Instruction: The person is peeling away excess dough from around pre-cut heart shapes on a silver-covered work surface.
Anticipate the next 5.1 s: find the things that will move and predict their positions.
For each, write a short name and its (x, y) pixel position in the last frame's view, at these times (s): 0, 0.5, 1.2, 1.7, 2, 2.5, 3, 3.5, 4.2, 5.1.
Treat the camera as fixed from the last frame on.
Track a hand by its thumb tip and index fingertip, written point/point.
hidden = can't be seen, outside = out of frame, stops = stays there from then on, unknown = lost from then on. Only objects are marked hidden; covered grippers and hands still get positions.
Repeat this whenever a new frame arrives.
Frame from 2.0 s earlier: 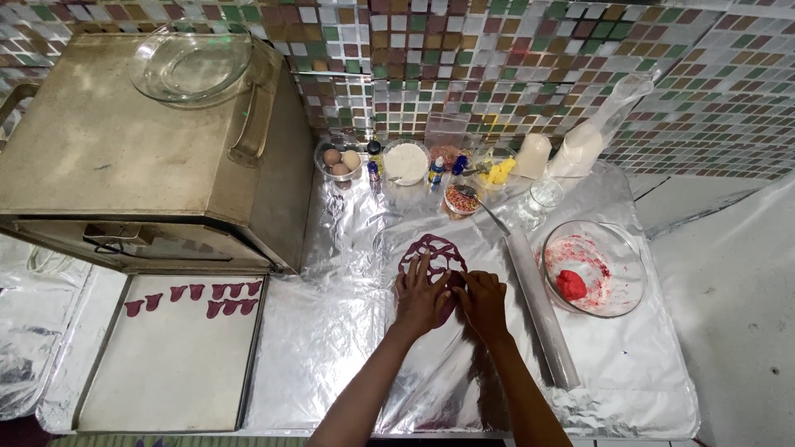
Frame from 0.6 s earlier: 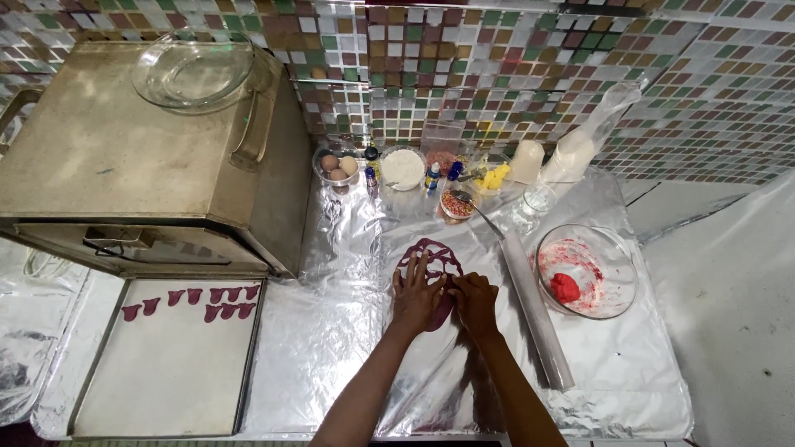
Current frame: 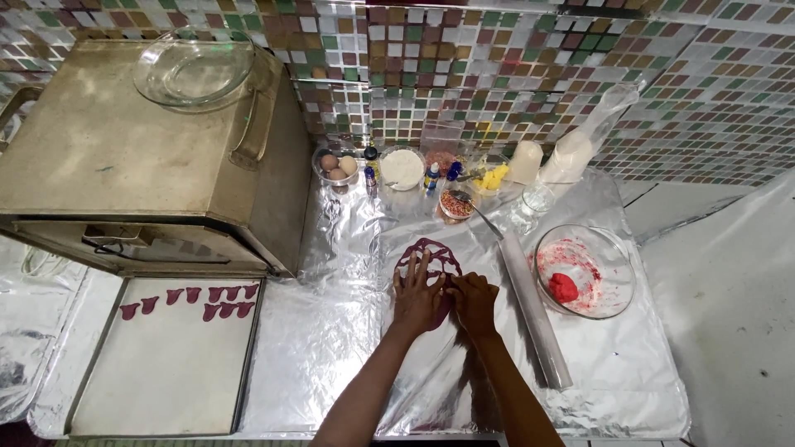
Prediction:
small metal cookie cutter: hidden hidden hidden hidden hidden hidden (443, 279) (465, 264) hidden (469, 257)
right hand: (444, 289)/(450, 279) (447, 287)/(451, 277) (444, 285)/(451, 277) (444, 286)/(450, 276) (444, 285)/(450, 277) (445, 285)/(450, 276) (445, 286)/(452, 273) (460, 267)/(466, 265) (454, 278)/(453, 273) (444, 282)/(445, 275)

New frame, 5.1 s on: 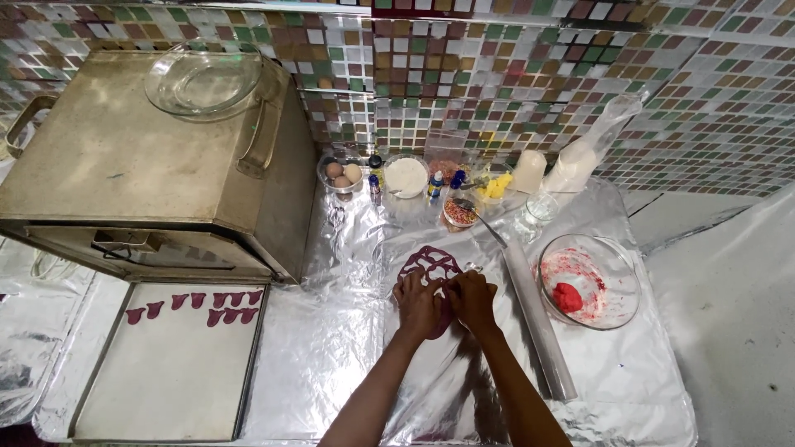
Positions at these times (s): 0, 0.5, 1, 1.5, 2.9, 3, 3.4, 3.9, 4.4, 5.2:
small purple dough cutout: (448, 289) (448, 289) (448, 289) (448, 289) (444, 272) (445, 273) (450, 281) stops
left hand: (438, 297)/(442, 284) (440, 295)/(440, 287) (440, 296)/(440, 287) (447, 301)/(444, 295) (435, 266)/(439, 262) (443, 264)/(446, 267) (453, 281)/(455, 284) (443, 271)/(444, 271) (447, 275)/(452, 266) (448, 283)/(448, 278)
right hand: (447, 291)/(449, 284) (448, 291)/(449, 284) (447, 292)/(449, 284) (454, 292)/(452, 283) (454, 279)/(443, 266) (454, 284)/(441, 277) (452, 281)/(445, 274) (449, 281)/(450, 273) (451, 287)/(450, 279) (459, 284)/(450, 272)

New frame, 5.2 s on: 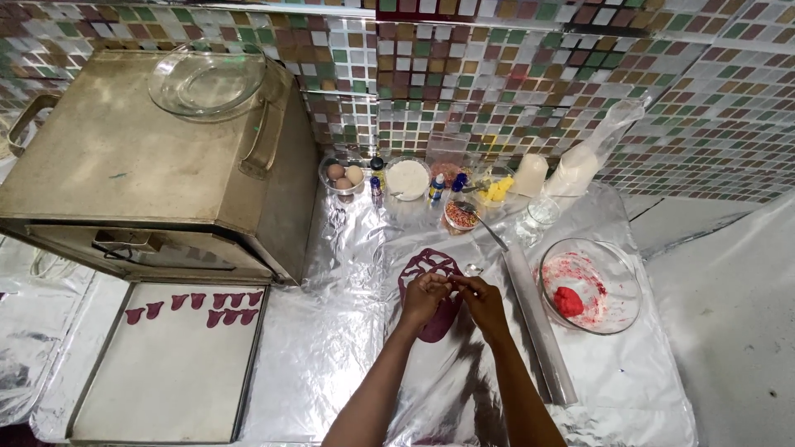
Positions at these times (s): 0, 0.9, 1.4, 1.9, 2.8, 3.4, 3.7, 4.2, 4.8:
small purple dough cutout: (451, 284) (452, 283) (452, 283) (422, 287) (199, 316) stops
left hand: (449, 286)/(448, 281) (451, 288)/(450, 281) (452, 287)/(450, 280) (424, 287)/(423, 281) (194, 316)/(192, 317) (195, 312)/(193, 313) (194, 312)/(193, 314) (195, 313)/(189, 315) (189, 314)/(184, 321)
right hand: (460, 288)/(451, 275) (453, 278)/(452, 275) (457, 276)/(453, 276) (465, 284)/(462, 279) (470, 294)/(466, 290) stops

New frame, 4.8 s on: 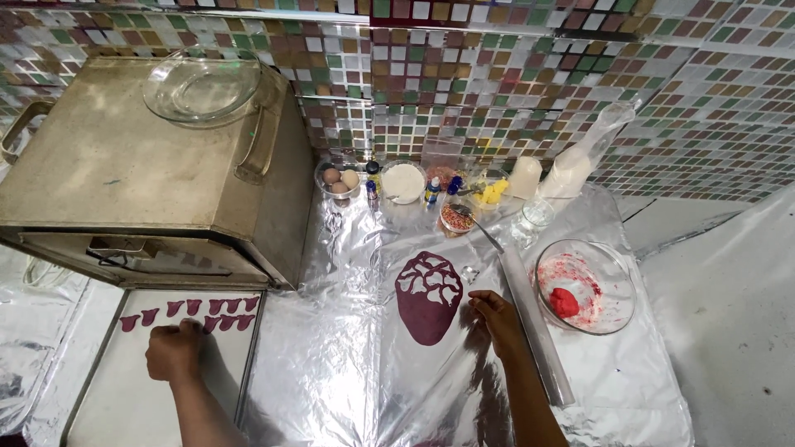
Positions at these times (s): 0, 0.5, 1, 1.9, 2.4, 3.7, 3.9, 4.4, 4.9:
small metal cookie cutter: (470, 273) (470, 273) (470, 273) (470, 273) (471, 274) (413, 301) stops
left hand: (185, 322)/(180, 330) (189, 325)/(184, 334) (184, 330)/(177, 339) (214, 317)/(204, 327) (367, 310)/(368, 305) (413, 306)/(413, 295) stops
right hand: (474, 300)/(470, 296) (471, 300)/(466, 294) (473, 301)/(468, 296) (476, 293)/(470, 286) (468, 282)/(477, 265) (421, 308)/(420, 293) stops

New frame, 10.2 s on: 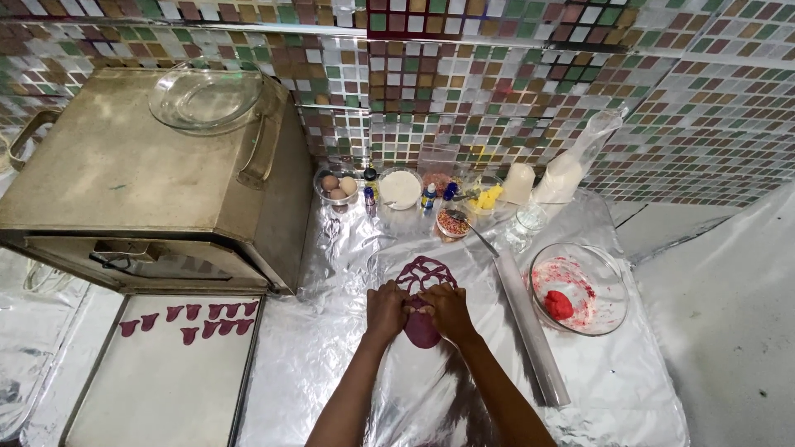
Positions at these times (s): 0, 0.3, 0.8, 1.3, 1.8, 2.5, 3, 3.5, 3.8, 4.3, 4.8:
small metal cookie cutter: (414, 303) (413, 303) (415, 303) (412, 302) (414, 300) (417, 299) (460, 286) stops
right hand: (420, 310)/(417, 296) (418, 310)/(416, 296) (419, 309)/(417, 296) (419, 312)/(418, 294) (416, 312)/(413, 301) (418, 304)/(417, 294) (455, 289)/(463, 283) (426, 311)/(427, 305) (426, 305)/(426, 302) stops

